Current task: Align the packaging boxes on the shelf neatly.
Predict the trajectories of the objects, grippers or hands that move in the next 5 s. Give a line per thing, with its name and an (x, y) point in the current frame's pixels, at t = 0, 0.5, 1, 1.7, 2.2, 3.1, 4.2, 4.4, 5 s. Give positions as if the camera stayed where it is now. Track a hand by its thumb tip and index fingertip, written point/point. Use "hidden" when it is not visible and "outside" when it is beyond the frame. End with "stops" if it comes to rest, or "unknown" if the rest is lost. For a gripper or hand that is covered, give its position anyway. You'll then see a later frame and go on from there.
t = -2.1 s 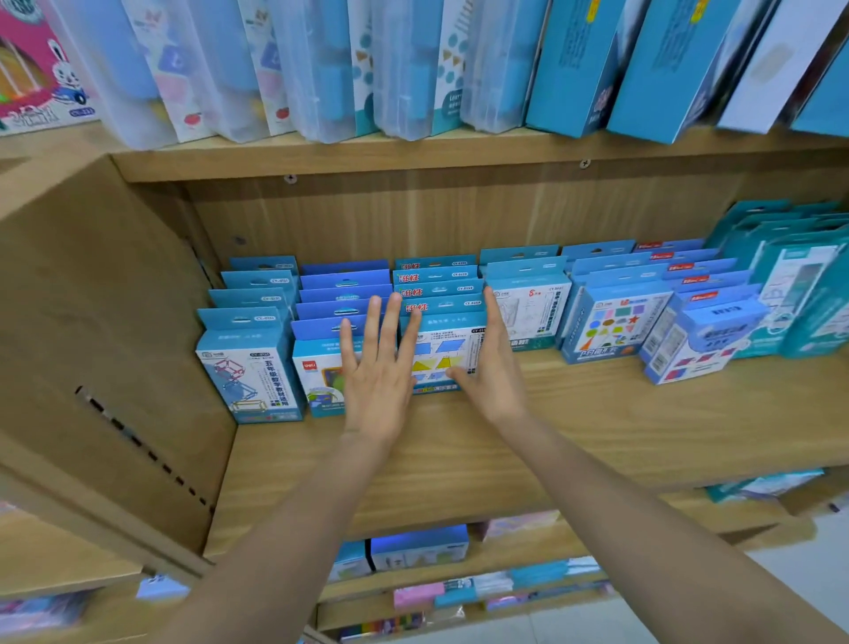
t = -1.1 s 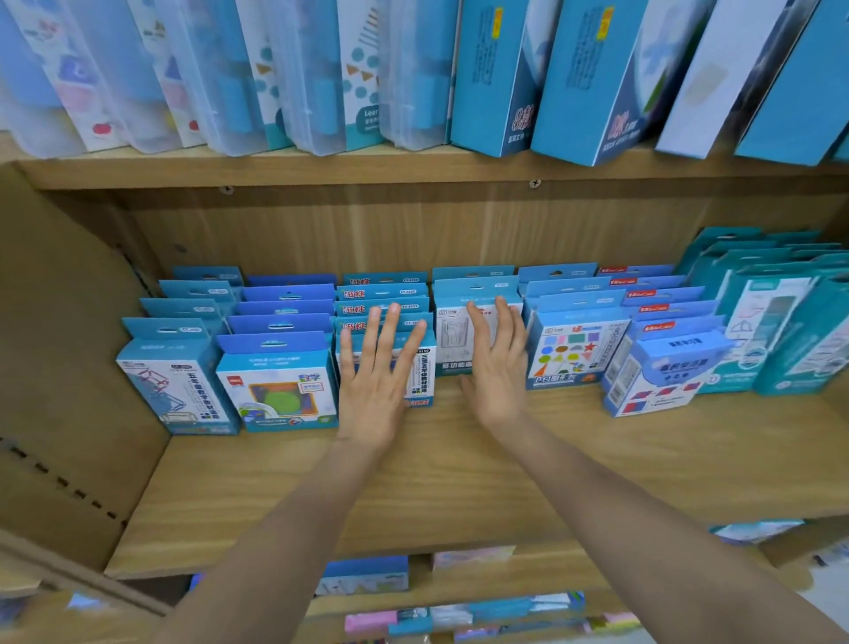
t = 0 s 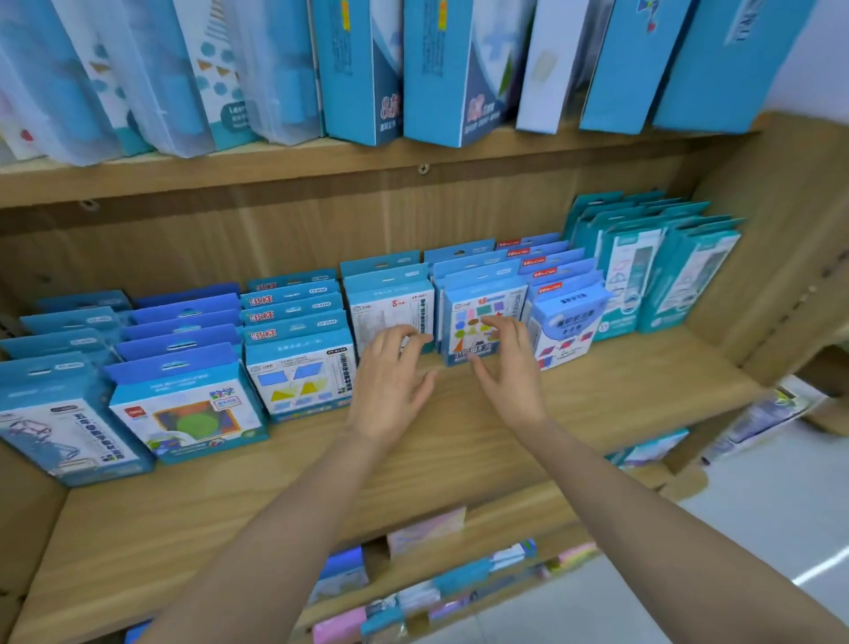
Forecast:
row of blue-purple boxes with red labels: (564, 316) (564, 316) (564, 316) (568, 314) (574, 313) (609, 299) (639, 290) (644, 284) (672, 281)
left hand: (426, 369)/(422, 336) (454, 339)/(429, 297) (451, 342)/(447, 297) (546, 340)/(526, 315) (543, 335)/(520, 308) (552, 331)/(516, 298) (558, 357)/(576, 279) (556, 351)/(578, 274) (578, 346)/(576, 280)
right hand: (474, 350)/(485, 316) (481, 375)/(485, 315) (500, 355)/(497, 315) (556, 351)/(593, 309) (564, 342)/(585, 301) (575, 330)/(603, 275) (617, 325)/(640, 263) (613, 328)/(627, 267) (613, 306)/(628, 248)

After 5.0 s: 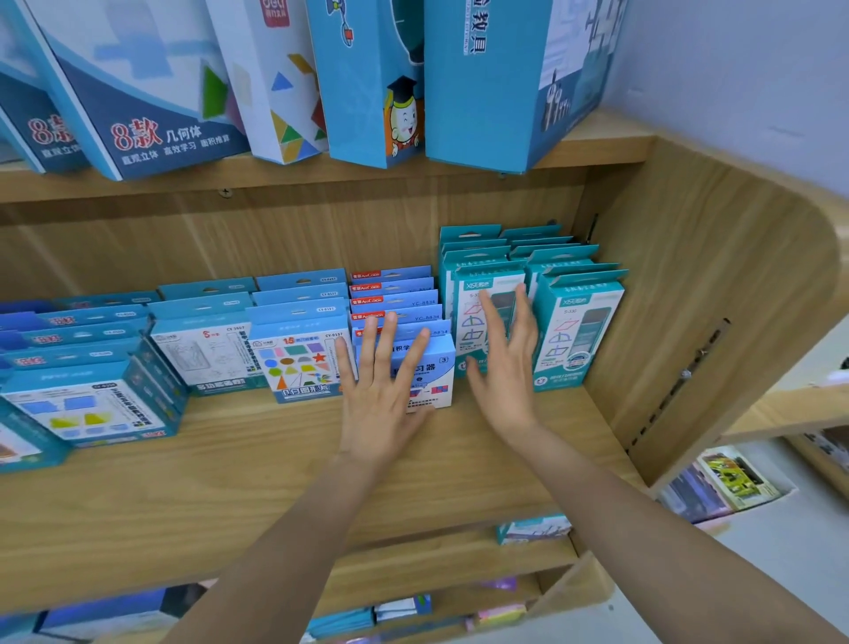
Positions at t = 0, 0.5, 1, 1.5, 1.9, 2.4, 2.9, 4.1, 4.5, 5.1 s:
row of tall teal boxes: (574, 329) (574, 329) (574, 329) (574, 329) (574, 329) (567, 333) (563, 328) (563, 328) (562, 328) (556, 329)
left hand: (428, 401)/(415, 326) (461, 319)/(426, 271) (464, 312)/(443, 262) (468, 319)/(440, 255) (453, 330)/(482, 255) (465, 323)/(477, 263) (484, 332)/(491, 263) (478, 334)/(480, 265) (470, 337)/(470, 265) (499, 313)/(506, 251)
right hand: (478, 358)/(487, 292) (489, 327)/(498, 266) (497, 319)/(503, 250) (540, 322)/(538, 271) (555, 309)/(543, 279) (562, 314)/(573, 275) (539, 344)/(572, 282) (545, 338)/(585, 286) (539, 349)/(581, 286) (531, 295)/(583, 230)

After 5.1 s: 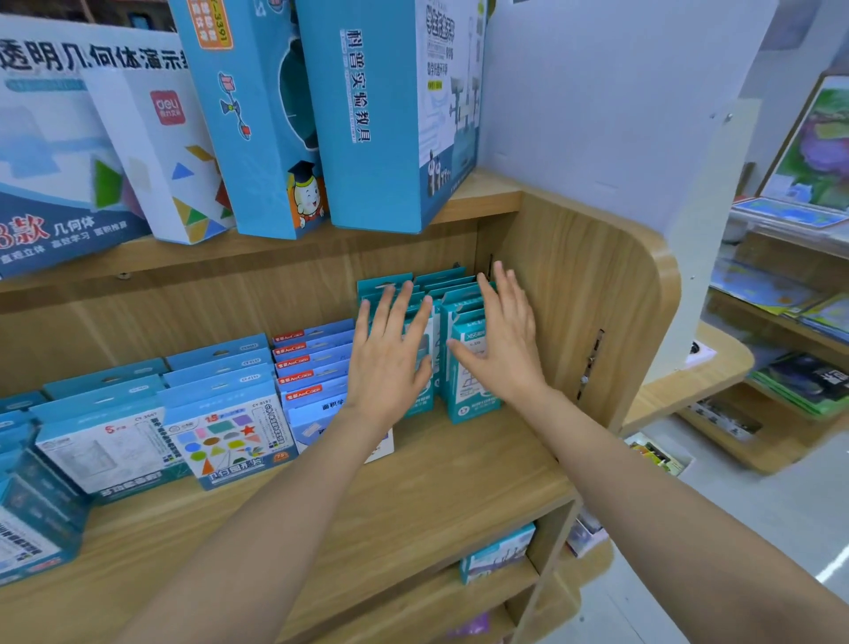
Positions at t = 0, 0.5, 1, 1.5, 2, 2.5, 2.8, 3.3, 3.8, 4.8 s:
left hand: (425, 353)/(421, 296) (424, 344)/(420, 292) (445, 344)/(422, 290) (465, 351)/(424, 288) (457, 354)/(427, 287) (456, 356)/(427, 288) (453, 359)/(423, 288) (433, 359)/(410, 291) (429, 358)/(409, 292) (416, 357)/(403, 305)
right hand: (450, 332)/(483, 270) (446, 316)/(475, 274) (447, 314)/(472, 276) (455, 311)/(488, 271) (443, 317)/(476, 273) (441, 321)/(475, 275) (446, 327)/(472, 276) (442, 323)/(472, 278) (433, 326)/(464, 276) (440, 325)/(445, 290)

